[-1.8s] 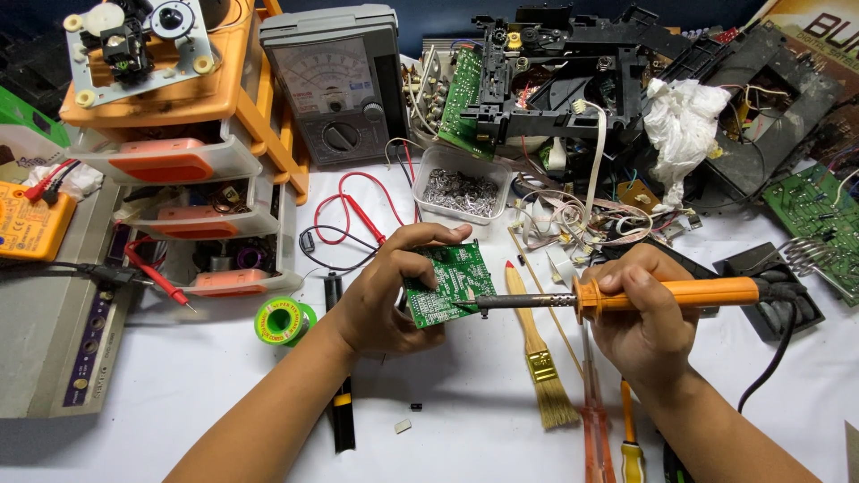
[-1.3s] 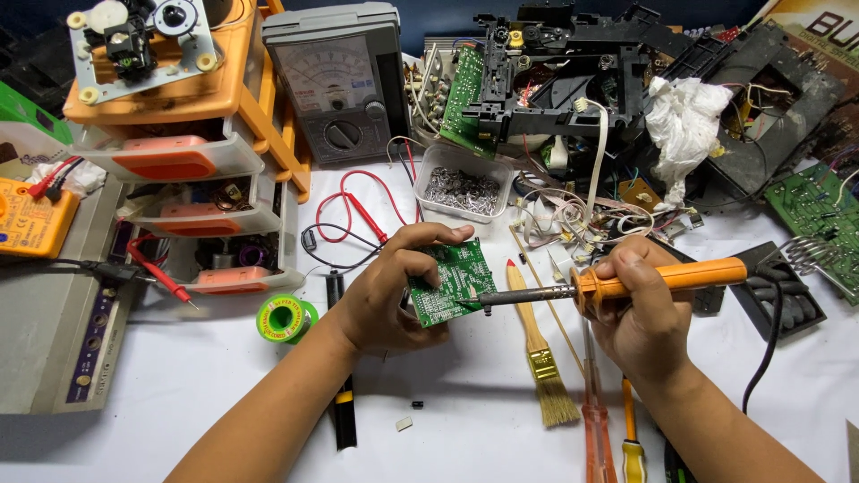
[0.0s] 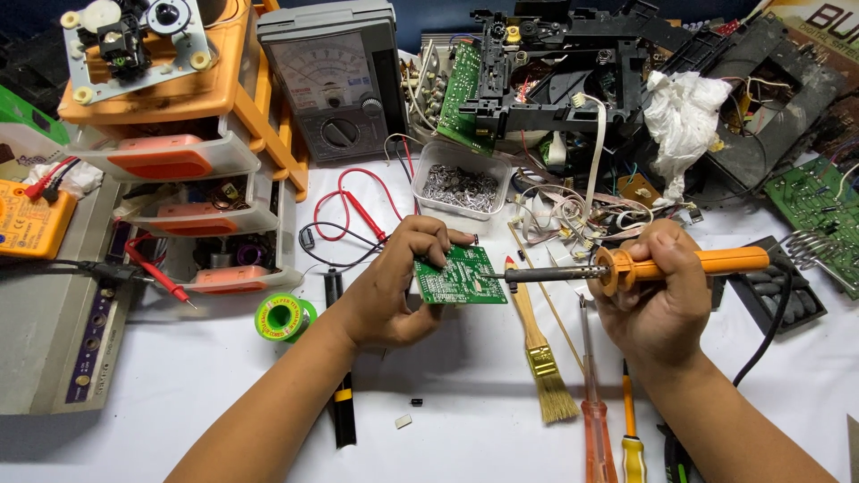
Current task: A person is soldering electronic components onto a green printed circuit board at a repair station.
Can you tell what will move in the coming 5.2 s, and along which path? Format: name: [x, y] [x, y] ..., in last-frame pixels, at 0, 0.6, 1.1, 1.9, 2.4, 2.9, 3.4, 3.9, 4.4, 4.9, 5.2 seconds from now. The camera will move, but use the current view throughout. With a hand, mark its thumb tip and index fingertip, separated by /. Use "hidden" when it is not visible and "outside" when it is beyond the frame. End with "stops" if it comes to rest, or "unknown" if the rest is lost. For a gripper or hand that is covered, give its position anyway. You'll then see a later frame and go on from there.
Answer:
small green printed circuit board: [459, 275] [458, 276] [459, 278] [460, 280] [459, 275] [457, 252] [492, 255] [492, 253] [498, 235] stops
orange-handled soldering iron: [628, 268] [617, 282] [613, 283] [612, 287] [628, 276] [599, 246] [593, 241] [588, 249] [579, 260] stops
left hand: [445, 301]/[441, 267] [450, 308]/[437, 270] [453, 311]/[439, 271] [458, 309]/[444, 272] [455, 304]/[443, 266] [440, 268]/[436, 238] [477, 262]/[468, 239] [471, 250]/[468, 205] [462, 261]/[450, 192] [474, 270]/[453, 189] [483, 280]/[455, 197]
right hand: [655, 238]/[640, 260] [638, 256]/[620, 278] [633, 256]/[615, 277] [632, 261]/[615, 280] [649, 249]/[631, 271] [568, 281]/[595, 251] [560, 266]/[590, 238] [549, 271]/[584, 250] [538, 285]/[559, 276] [537, 281]/[556, 275] [534, 282]/[551, 279]

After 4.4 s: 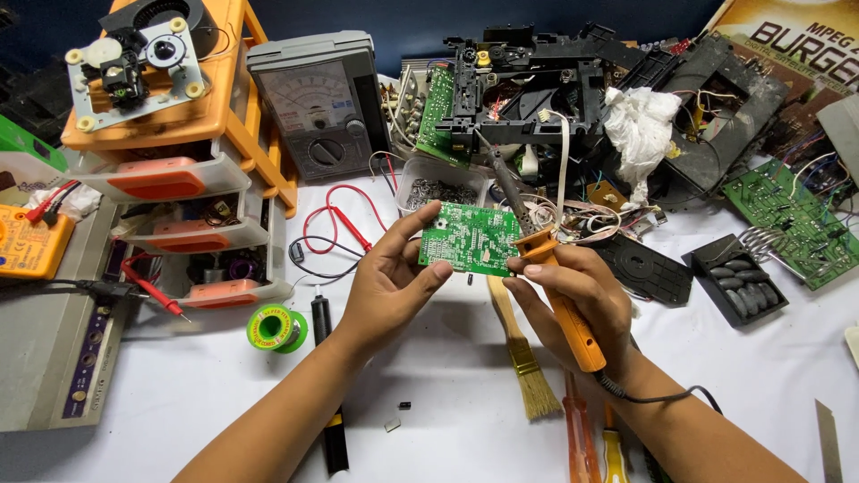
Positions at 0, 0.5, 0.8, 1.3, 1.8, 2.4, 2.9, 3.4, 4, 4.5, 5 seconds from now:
small green printed circuit board: [471, 239] [470, 240] [466, 242] [466, 244] [465, 244] [464, 246] [465, 249] [460, 251] [431, 245] [432, 251] [440, 260]
orange-handled soldering iron: [544, 258] [540, 258] [539, 259] [538, 259] [537, 255] [536, 248] [535, 253] [541, 255] [577, 275] [560, 293] [562, 294]
left hand: [440, 265]/[427, 202] [452, 273]/[430, 199] [461, 282]/[432, 207] [461, 283]/[431, 217] [465, 281]/[434, 219] [464, 278]/[433, 222] [464, 283]/[440, 213] [461, 290]/[436, 219] [437, 280]/[423, 206] [430, 282]/[418, 222] [433, 292]/[422, 231]
right hand: [510, 283]/[525, 273] [509, 280]/[523, 272] [506, 281]/[518, 276] [508, 281]/[520, 276] [506, 277]/[521, 270] [508, 274]/[522, 256] [509, 277]/[518, 266] [512, 277]/[527, 267] [579, 273]/[586, 273] [553, 278]/[551, 286] [562, 274]/[558, 288]

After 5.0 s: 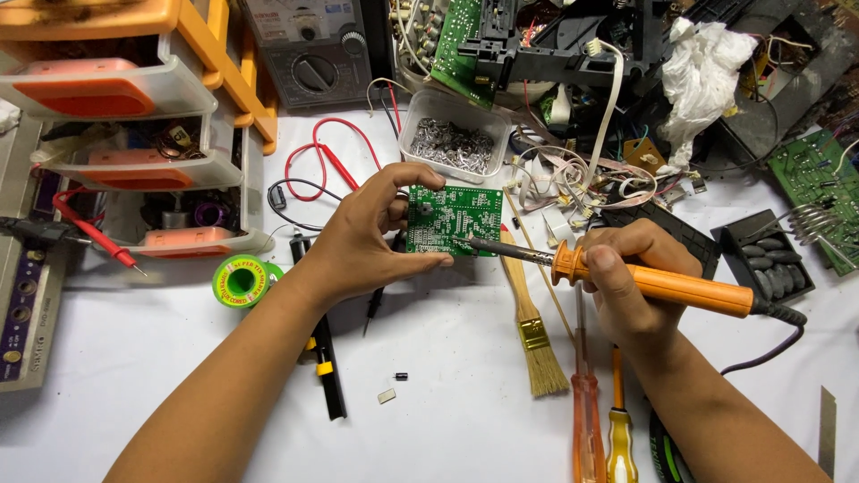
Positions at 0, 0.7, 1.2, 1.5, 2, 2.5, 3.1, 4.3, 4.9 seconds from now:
orange-handled soldering iron: [600, 271] [599, 274] [599, 270] [585, 268] [578, 261] [576, 260] [576, 264] [576, 270] [577, 260]
left hand: [441, 257]/[434, 183] [444, 260]/[434, 194] [445, 261]/[424, 209] [439, 262]/[422, 210] [436, 260]/[420, 210] [434, 262]/[418, 210] [437, 262]/[416, 218] stops
right hand: [603, 248]/[594, 263] [598, 249]/[592, 267] [593, 244]/[590, 260] [574, 243]/[573, 260] [564, 239]/[569, 256] [558, 241]/[565, 255] [559, 248]/[564, 259] [559, 256]/[564, 271] [562, 238]/[568, 261]

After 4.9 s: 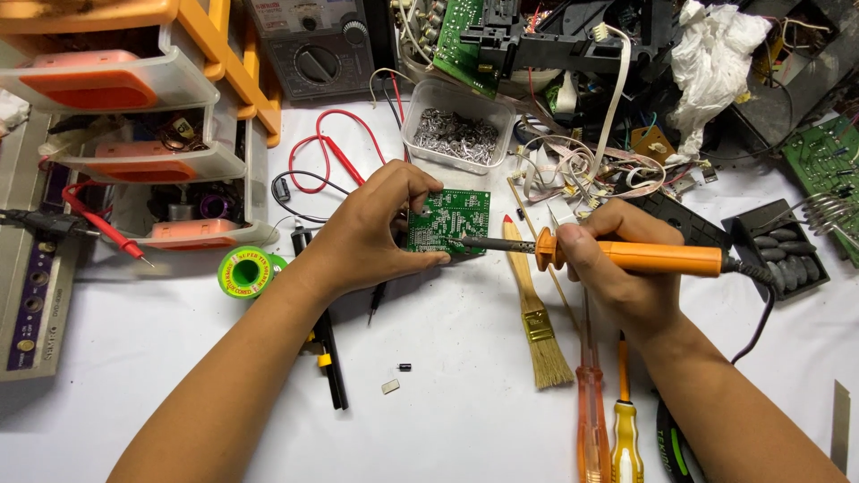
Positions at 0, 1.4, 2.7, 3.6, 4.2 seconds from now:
right hand: [566, 229]/[573, 252] [561, 236]/[566, 261] [564, 235]/[565, 257] [555, 247]/[567, 270] [573, 230]/[575, 253]

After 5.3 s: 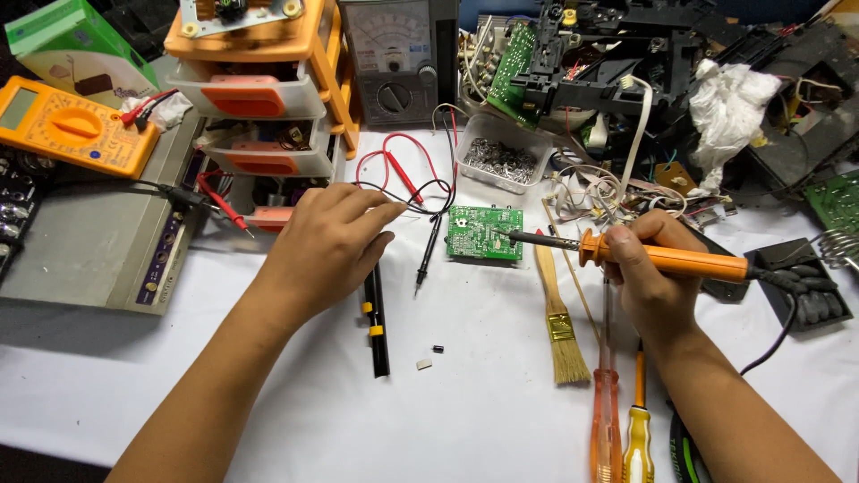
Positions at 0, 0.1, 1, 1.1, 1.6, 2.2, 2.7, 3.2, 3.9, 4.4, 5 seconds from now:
orange-handled soldering iron: [617, 252] [615, 252] [601, 254] [600, 253] [594, 259] [589, 261] [589, 263] [601, 257] [612, 255] [598, 262] [595, 262]
left hand: [383, 234]/[396, 210] [382, 228]/[394, 200] [446, 226]/[443, 221] [445, 227]/[441, 223] [448, 231]/[437, 232] [448, 232]/[437, 232] [441, 224]/[434, 222] [423, 204]/[410, 209] [460, 263]/[462, 204] stops
right hand: [617, 229]/[625, 258] [613, 229]/[620, 257] [595, 232]/[595, 251] [596, 231]/[595, 250] [589, 242]/[587, 258] [580, 244]/[581, 261] [580, 246]/[583, 263] [595, 240]/[605, 260] [610, 233]/[608, 253] [590, 240]/[592, 261] [586, 240]/[587, 261]

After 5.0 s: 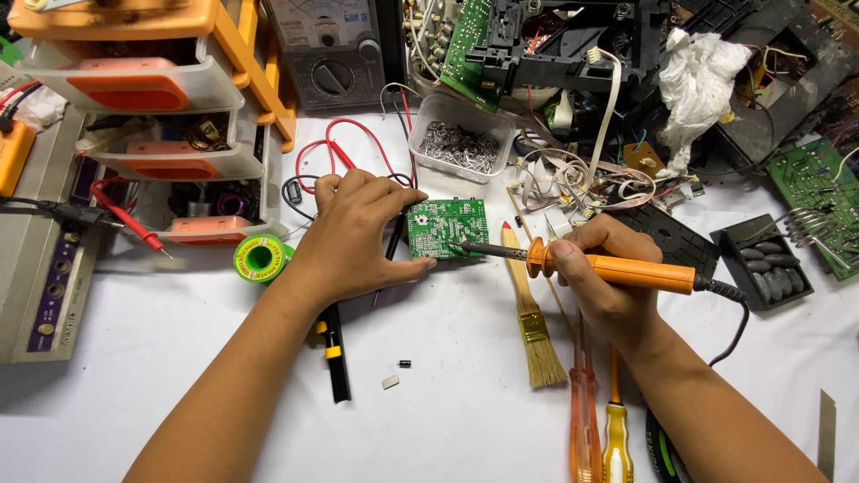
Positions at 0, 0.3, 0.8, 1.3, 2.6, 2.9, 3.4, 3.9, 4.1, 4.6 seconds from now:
small green printed circuit board: [447, 229] [448, 228] [447, 227] [447, 226] [445, 231] [446, 229] [440, 219] [379, 128] [344, 109] [318, 101]
orange-handled soldering iron: [569, 262] [569, 261] [570, 260] [572, 260] [569, 266] [566, 266] [606, 247] [643, 215] stops
left hand: [423, 263]/[421, 200] [425, 261]/[422, 199] [426, 261]/[422, 197] [425, 260]/[422, 196] [420, 269]/[425, 198] [413, 270]/[424, 201] [418, 260]/[417, 194] [355, 175]/[354, 137] [299, 141]/[354, 144] [268, 136]/[355, 147]
right hand: [559, 239]/[560, 260] [559, 238]/[560, 258] [559, 235]/[560, 256] [564, 238]/[564, 257] [555, 241]/[559, 264] [552, 243]/[559, 264] [610, 218]/[608, 245] [677, 189]/[659, 205] [674, 186]/[658, 205] [668, 185]/[653, 207]

